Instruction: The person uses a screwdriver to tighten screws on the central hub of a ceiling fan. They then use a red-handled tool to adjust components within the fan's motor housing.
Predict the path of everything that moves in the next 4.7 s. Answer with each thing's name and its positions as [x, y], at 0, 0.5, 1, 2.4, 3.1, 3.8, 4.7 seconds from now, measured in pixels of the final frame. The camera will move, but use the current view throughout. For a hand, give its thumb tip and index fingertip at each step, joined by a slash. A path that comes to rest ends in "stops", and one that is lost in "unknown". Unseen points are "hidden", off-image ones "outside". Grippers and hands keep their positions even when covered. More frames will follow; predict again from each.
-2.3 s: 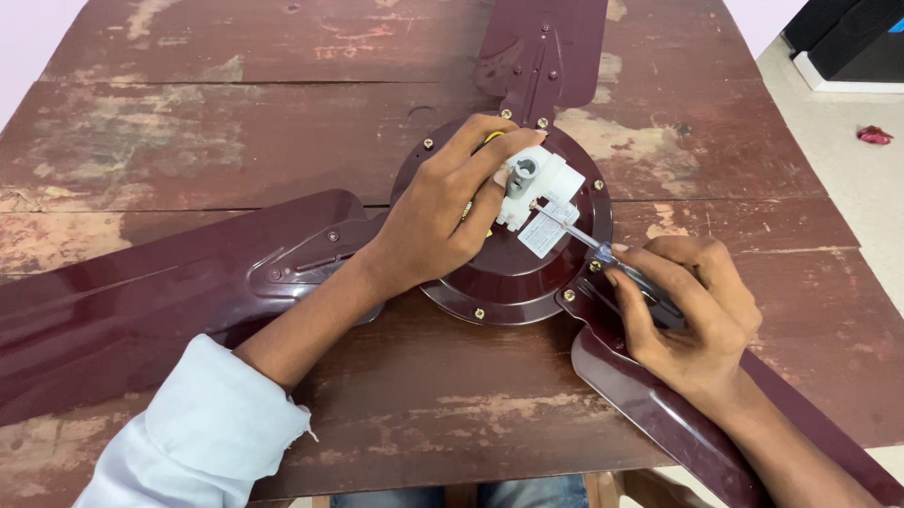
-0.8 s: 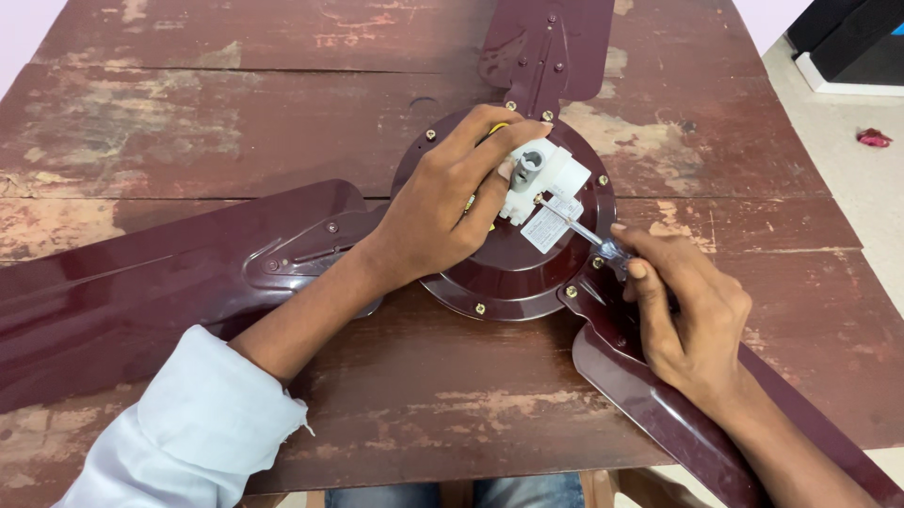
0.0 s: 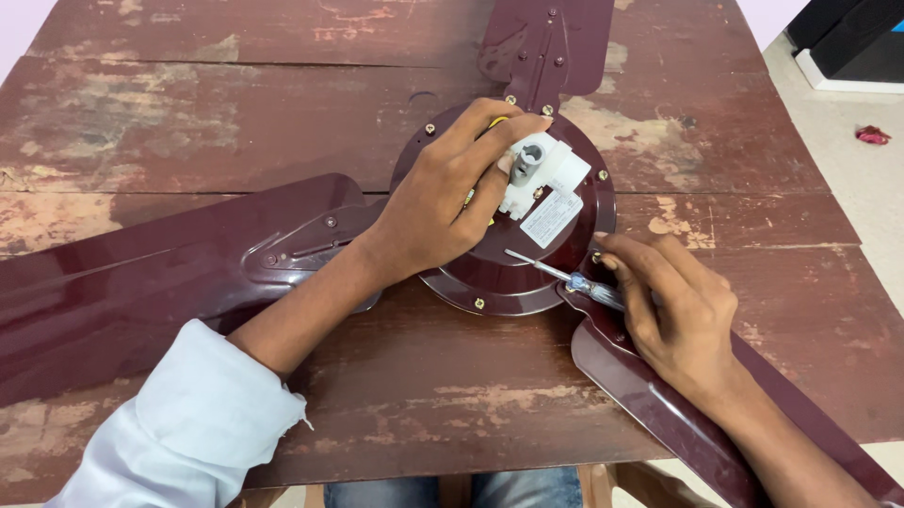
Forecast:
clear-handled screwdriver: [582, 285] [648, 262] [634, 253] [605, 259] [603, 259] [598, 257] [601, 249]
right hand: [618, 257]/[609, 235] [719, 204]/[666, 225] [649, 238]/[635, 231] [623, 248]/[611, 248] [623, 249]/[608, 252] [614, 251]/[602, 254] [613, 258]/[593, 238]

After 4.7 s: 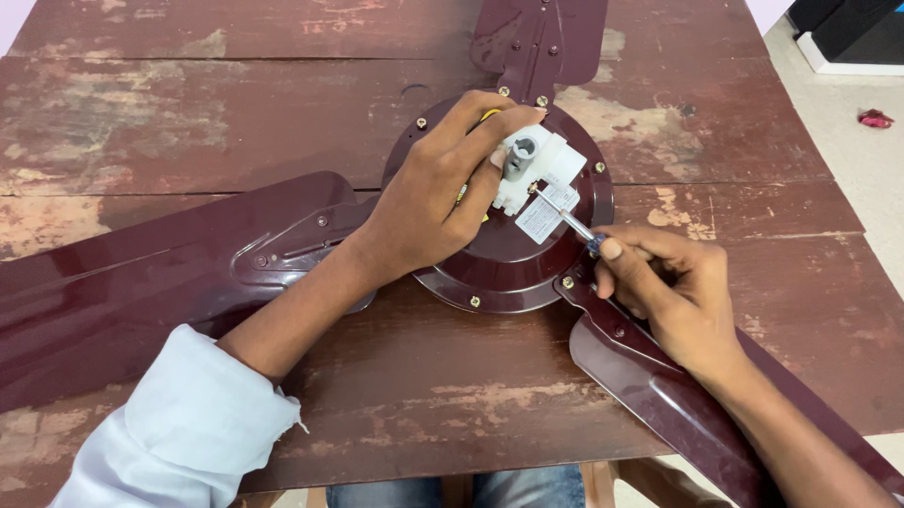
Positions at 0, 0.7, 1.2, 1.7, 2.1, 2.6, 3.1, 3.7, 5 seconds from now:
clear-handled screwdriver: [597, 243] [603, 239] [616, 237] [607, 240] stops
right hand: [610, 252]/[589, 232] [613, 249]/[604, 228] [607, 252]/[618, 221] [620, 243]/[606, 243] [610, 249]/[625, 226] [619, 251]/[630, 218] [627, 250]/[642, 239] [608, 263]/[610, 243] [608, 257]/[621, 241]

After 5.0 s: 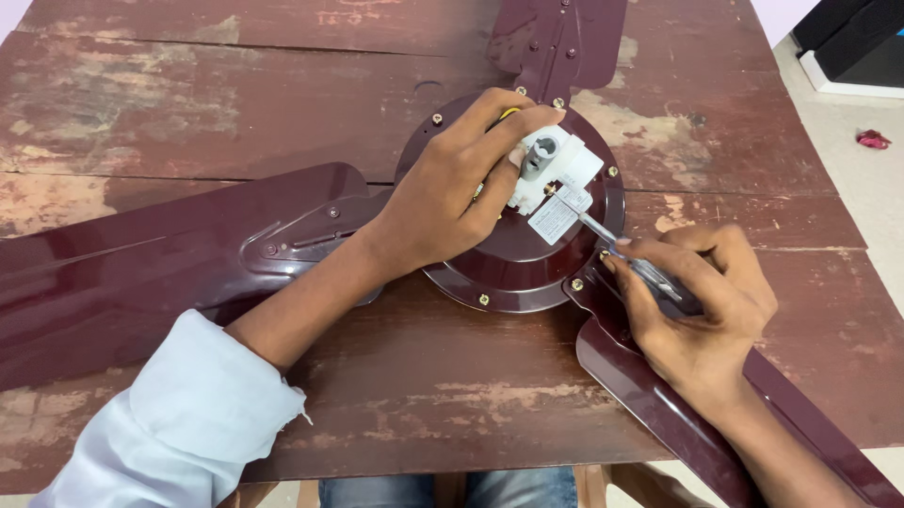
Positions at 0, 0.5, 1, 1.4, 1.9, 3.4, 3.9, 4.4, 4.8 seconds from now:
right hand: [622, 264]/[636, 248] [623, 265]/[638, 236] [617, 266]/[642, 244] [636, 260]/[643, 242] [642, 250]/[654, 236] [623, 267]/[656, 252] [627, 273]/[658, 245] [630, 259]/[659, 255] [628, 260]/[650, 252]

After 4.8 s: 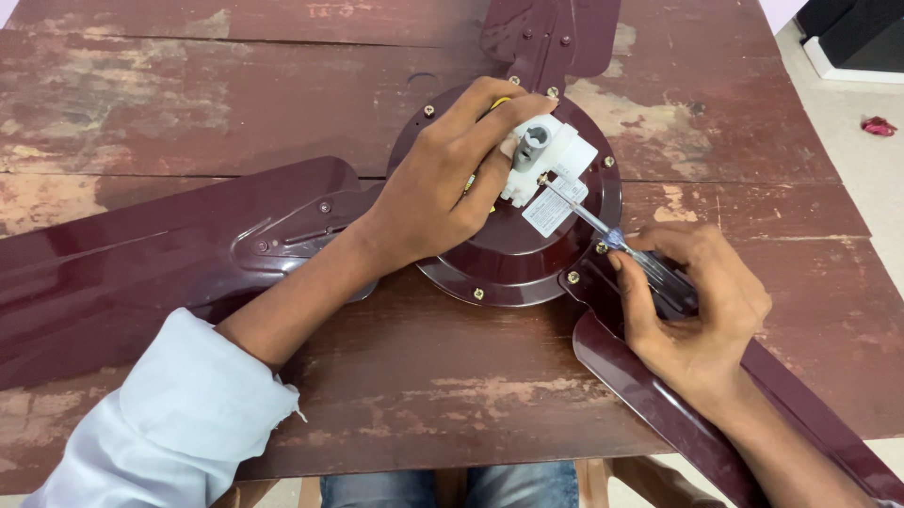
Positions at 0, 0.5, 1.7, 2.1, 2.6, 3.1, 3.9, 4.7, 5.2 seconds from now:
right hand: [622, 252]/[643, 244] [612, 253]/[637, 233] [624, 241]/[613, 221] [610, 253]/[632, 213] [614, 250]/[626, 225] [620, 252]/[627, 231] [611, 255]/[632, 230] [616, 256]/[629, 232] [612, 259]/[629, 239]

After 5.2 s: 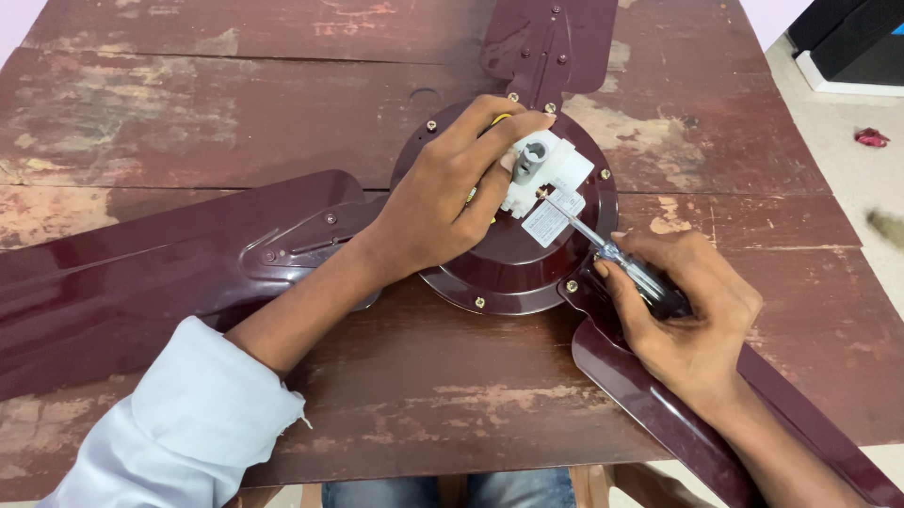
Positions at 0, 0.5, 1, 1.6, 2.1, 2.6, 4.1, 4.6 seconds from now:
right hand: [611, 267]/[626, 247] [618, 269]/[642, 242] [618, 253]/[628, 243] [625, 255]/[631, 244] [616, 263]/[637, 241] [600, 268]/[628, 227] [596, 271]/[639, 220] [609, 258]/[643, 228]

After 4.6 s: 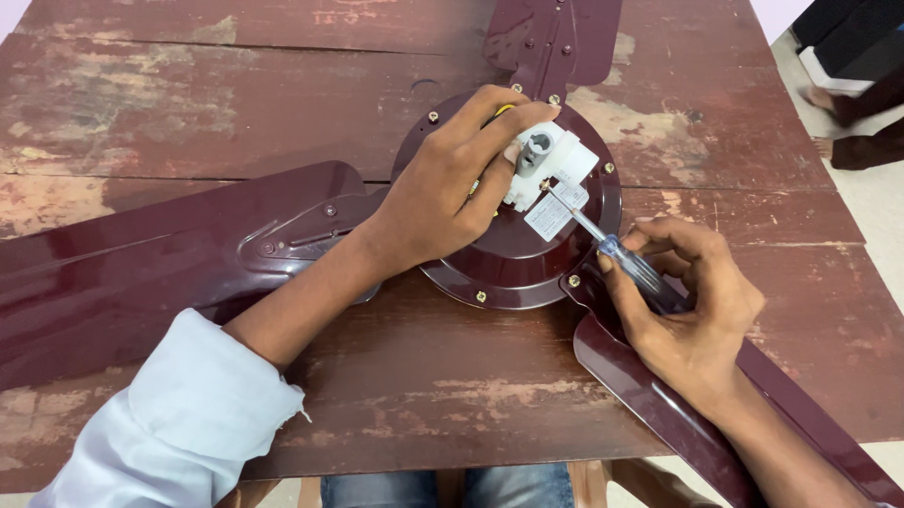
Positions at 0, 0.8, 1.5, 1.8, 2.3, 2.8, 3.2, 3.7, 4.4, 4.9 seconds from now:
right hand: [614, 252]/[649, 221] [613, 253]/[639, 222] [607, 267]/[629, 243] [626, 256]/[632, 233] [612, 267]/[634, 220] [633, 263]/[648, 237] [618, 261]/[645, 229] [638, 250]/[637, 237] [618, 254]/[631, 231] [609, 265]/[635, 222]

